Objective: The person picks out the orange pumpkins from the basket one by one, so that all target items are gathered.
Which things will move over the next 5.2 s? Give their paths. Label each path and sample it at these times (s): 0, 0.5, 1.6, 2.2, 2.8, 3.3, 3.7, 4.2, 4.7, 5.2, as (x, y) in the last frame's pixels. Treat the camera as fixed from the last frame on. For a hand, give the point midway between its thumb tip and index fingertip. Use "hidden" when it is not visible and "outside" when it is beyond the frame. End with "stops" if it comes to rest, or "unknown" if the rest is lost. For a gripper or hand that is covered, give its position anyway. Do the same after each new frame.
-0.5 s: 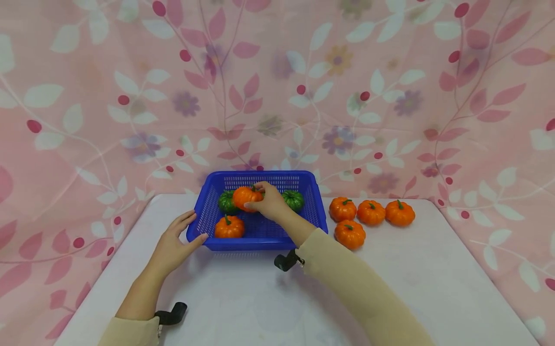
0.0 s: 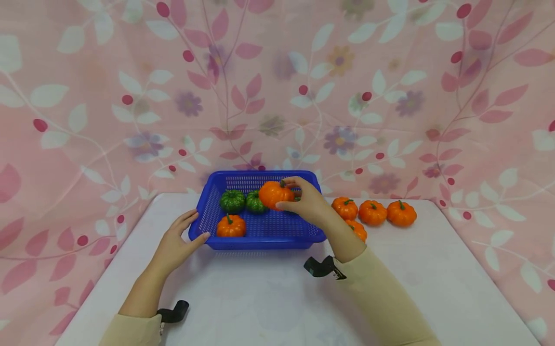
small orange pumpkin: (277, 195) (329, 204) (387, 232) (383, 236) stops
right hand: (277, 192) (331, 202) (389, 236) (385, 239) (385, 239) (378, 225) (342, 211) (298, 202) (252, 206) (230, 211)

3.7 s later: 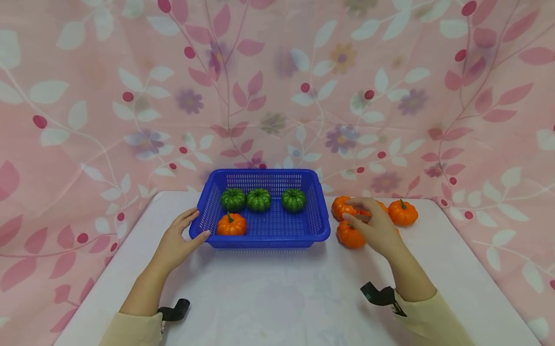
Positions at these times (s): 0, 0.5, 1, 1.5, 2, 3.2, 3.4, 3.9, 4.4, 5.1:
small orange pumpkin: (232, 226) (232, 226) (232, 226) (232, 226) (232, 226) (233, 215) (235, 207) (265, 194) (324, 194) (391, 211)
right hand: (344, 210) (300, 201) (253, 205) (231, 209) (228, 217) (230, 205) (233, 197) (266, 184) (329, 184) (398, 204)

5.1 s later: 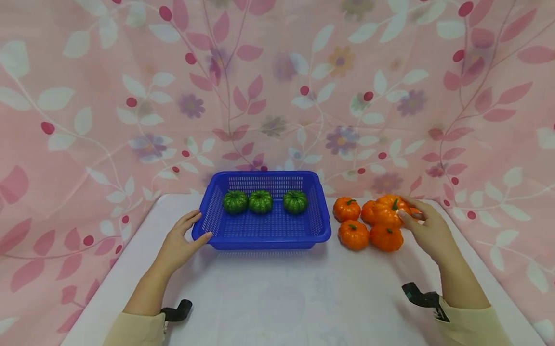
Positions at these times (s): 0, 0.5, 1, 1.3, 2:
small orange pumpkin: (391, 211) (422, 229) (421, 239) stops
right hand: (398, 204) (430, 223) (433, 233) stops

